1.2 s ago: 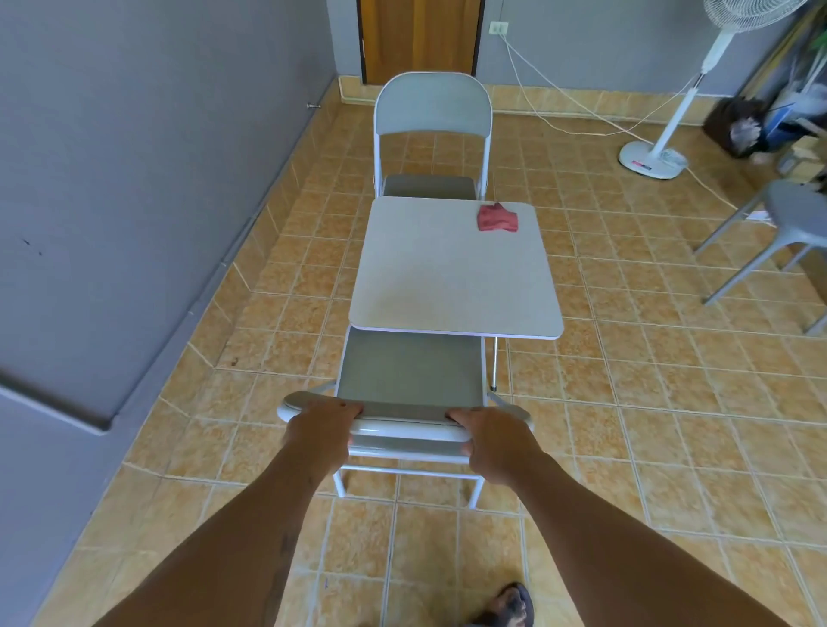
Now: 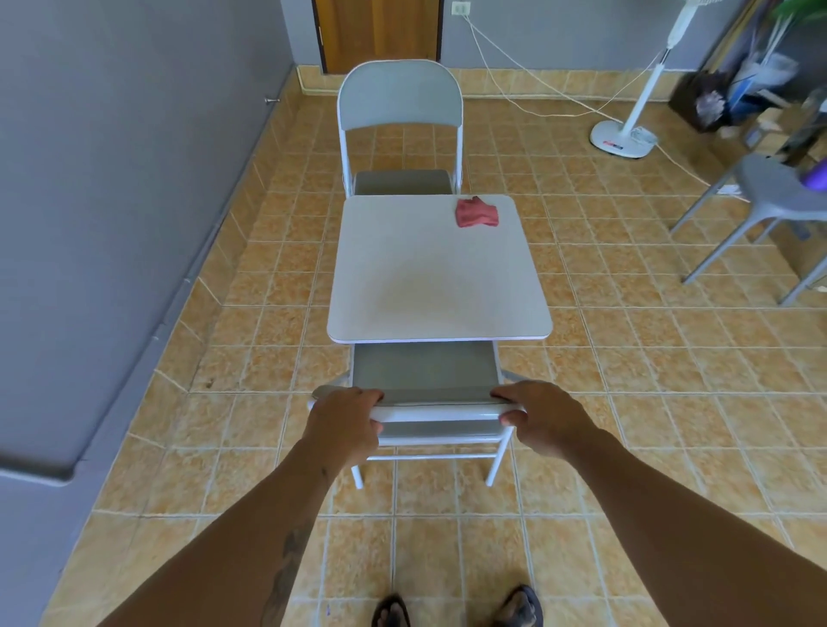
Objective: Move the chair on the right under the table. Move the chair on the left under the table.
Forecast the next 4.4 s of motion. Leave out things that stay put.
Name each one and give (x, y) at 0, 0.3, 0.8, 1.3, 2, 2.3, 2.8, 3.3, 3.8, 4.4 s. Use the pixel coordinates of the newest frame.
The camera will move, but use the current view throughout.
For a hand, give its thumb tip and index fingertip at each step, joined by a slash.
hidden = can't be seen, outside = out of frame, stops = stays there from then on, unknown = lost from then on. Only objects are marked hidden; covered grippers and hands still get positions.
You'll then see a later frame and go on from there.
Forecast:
grey folding chair: (424, 397) (425, 398) (425, 397) (426, 397) (471, 168) stops
left hand: (379, 413)/(382, 387) (377, 419)/(385, 396) (379, 415)/(386, 392) (364, 412)/(377, 395) (469, 299)/(480, 293) (604, 202)/(606, 200) (658, 97)/(661, 91) (583, 15)/(580, 14) (507, 15)/(483, 20) (448, 51)/(424, 65)
right hand: (501, 413)/(491, 389) (503, 413)/(498, 389) (506, 409)/(497, 386) (496, 411)/(488, 389) (584, 334)/(579, 306) (710, 231)/(698, 210) (750, 99)/(736, 83) (643, 25)/(633, 15) outside (456, 2)/(435, 0)

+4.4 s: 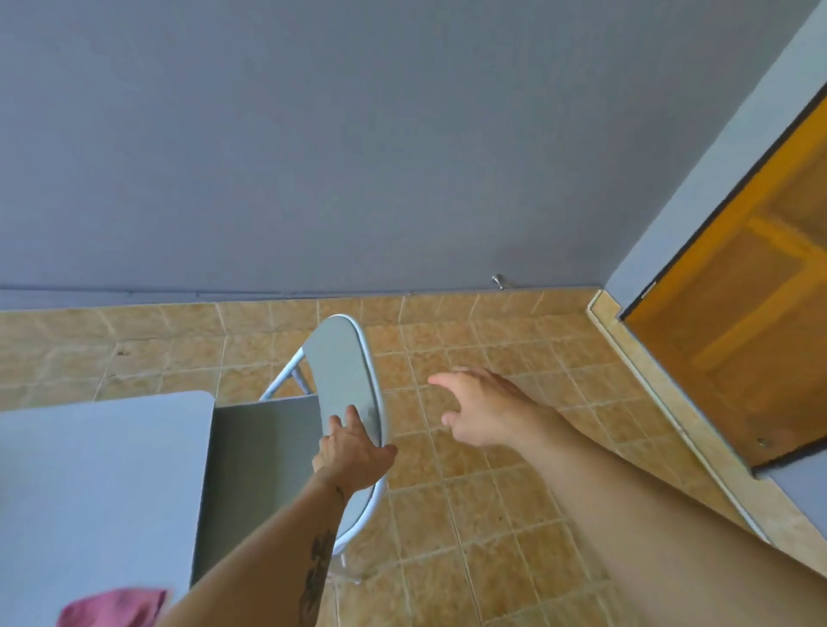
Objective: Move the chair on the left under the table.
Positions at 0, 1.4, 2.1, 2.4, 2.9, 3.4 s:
grey folding chair: (310, 452) (299, 432) (289, 436) (289, 436) (300, 433) (339, 433)
left hand: (398, 446)/(352, 410) (365, 466)/(330, 431) (340, 474)/(311, 447) (341, 470)/(317, 447) (344, 468)/(308, 456) (346, 457)/(316, 443)
right hand: (447, 413)/(431, 369) (349, 369)/(324, 373) (332, 380)/(309, 371) (332, 380)/(310, 372) (334, 379)/(313, 363) (412, 364)/(398, 338)

